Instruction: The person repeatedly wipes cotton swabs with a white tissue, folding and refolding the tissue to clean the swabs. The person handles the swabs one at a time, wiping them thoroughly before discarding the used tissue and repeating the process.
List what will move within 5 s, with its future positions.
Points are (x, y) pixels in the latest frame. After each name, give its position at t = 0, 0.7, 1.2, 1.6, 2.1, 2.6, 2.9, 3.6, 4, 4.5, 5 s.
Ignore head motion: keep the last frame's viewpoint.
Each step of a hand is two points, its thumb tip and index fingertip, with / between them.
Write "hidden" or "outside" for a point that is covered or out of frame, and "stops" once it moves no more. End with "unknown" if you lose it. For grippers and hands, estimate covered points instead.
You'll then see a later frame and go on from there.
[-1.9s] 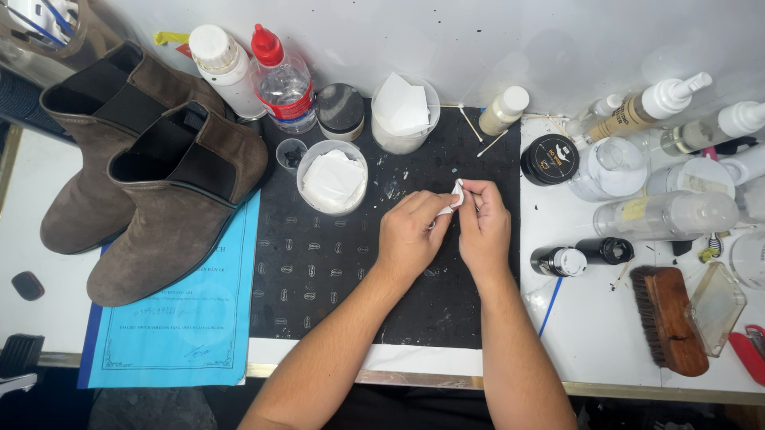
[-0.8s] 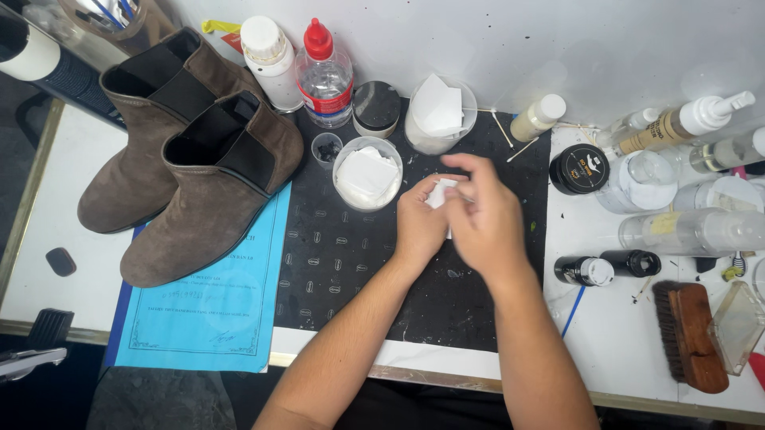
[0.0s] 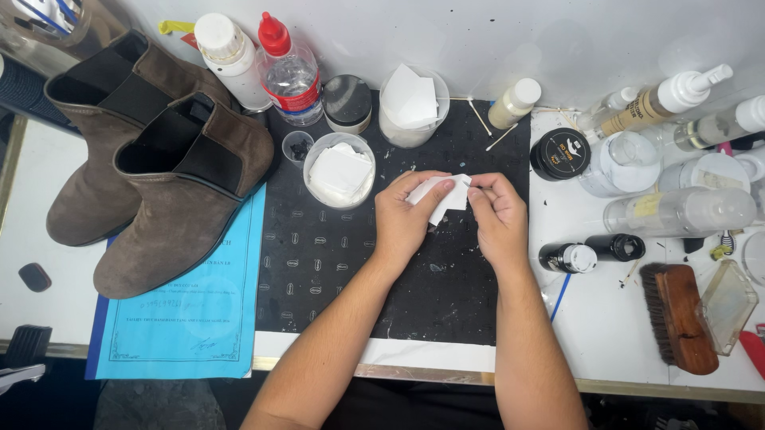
thin swab stick: hidden hidden hidden (473, 180) (469, 187) (450, 185) (438, 183) (404, 180) (471, 202) (473, 195) (477, 193)
left hand: (449, 185)/(447, 177) (456, 201)/(464, 187) (432, 190)/(444, 174) (449, 182)/(439, 161) (450, 183)/(446, 168) (449, 191)/(448, 183) (451, 190)/(446, 180) (436, 185)/(446, 164) (444, 179)/(438, 153) (445, 180)/(441, 156) (452, 188)/(451, 179)
right hand: (472, 190)/(467, 185) (470, 186)/(465, 182) (374, 192)/(363, 169) (481, 185)/(473, 163) (476, 190)/(468, 186) (465, 190)/(461, 182) (467, 187)/(459, 179) (420, 192)/(419, 161) (474, 208)/(474, 194) (478, 200)/(471, 192) (480, 197)/(472, 187)

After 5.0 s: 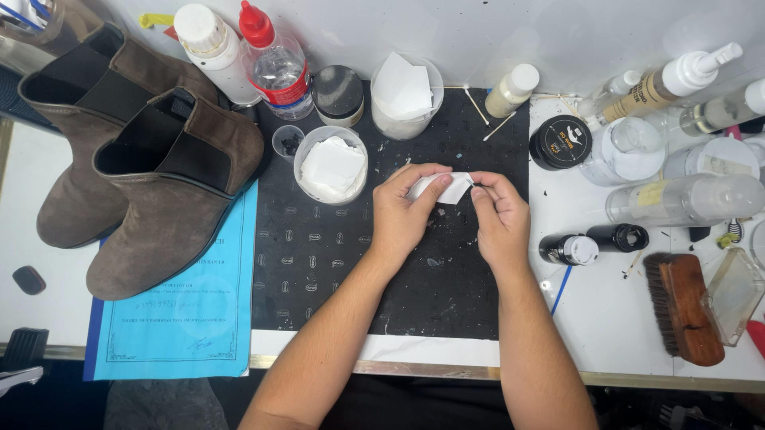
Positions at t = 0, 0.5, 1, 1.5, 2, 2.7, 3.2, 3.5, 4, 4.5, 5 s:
stack of white tissue squares: (443, 188) (450, 199) (454, 201) (447, 196) (440, 191) (438, 189) (445, 200) (445, 198) (445, 199) (445, 200) (456, 198)
white tissue square: hidden hidden hidden (415, 135) (340, 156) stops
left hand: (446, 180)/(445, 170) (456, 197)/(463, 182) (459, 200)/(467, 183) (427, 173)/(443, 158) (427, 174)/(440, 146) (444, 178)/(435, 157) (453, 182)/(454, 174) (449, 180)/(448, 173) (450, 181)/(449, 173) (450, 181)/(449, 173) (462, 202)/(469, 189)
right hand: (476, 189)/(467, 178) (473, 186)/(466, 176) (474, 185)/(463, 178) (420, 182)/(419, 164) (477, 178)/(481, 162) (470, 195)/(471, 193) (478, 195)/(473, 181) (478, 192)/(468, 181) (475, 192)/(472, 186) stops

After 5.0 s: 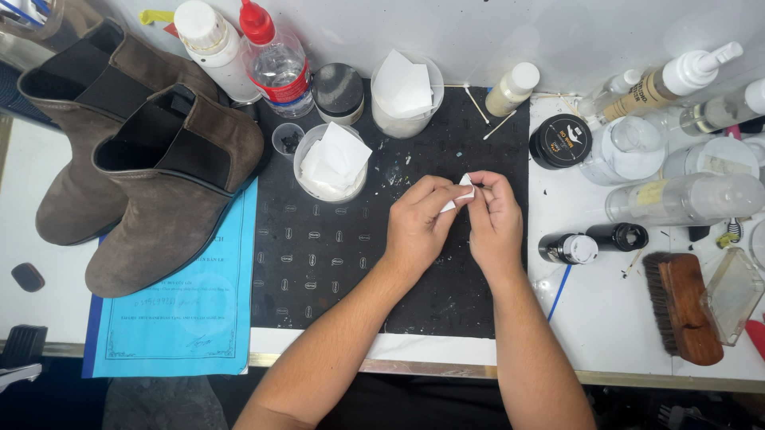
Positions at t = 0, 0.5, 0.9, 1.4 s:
stack of white tissue squares: (457, 197) (452, 199) (438, 193) hidden
white tissue square: hidden hidden (430, 142) (325, 167)
left hand: (463, 201)/(470, 187) (465, 202)/(469, 189) (462, 200)/(458, 174) (440, 184)/(437, 179)
right hand: (471, 191)/(469, 180) (482, 186)/(472, 179) (449, 163)/(450, 150) (402, 186)/(390, 159)

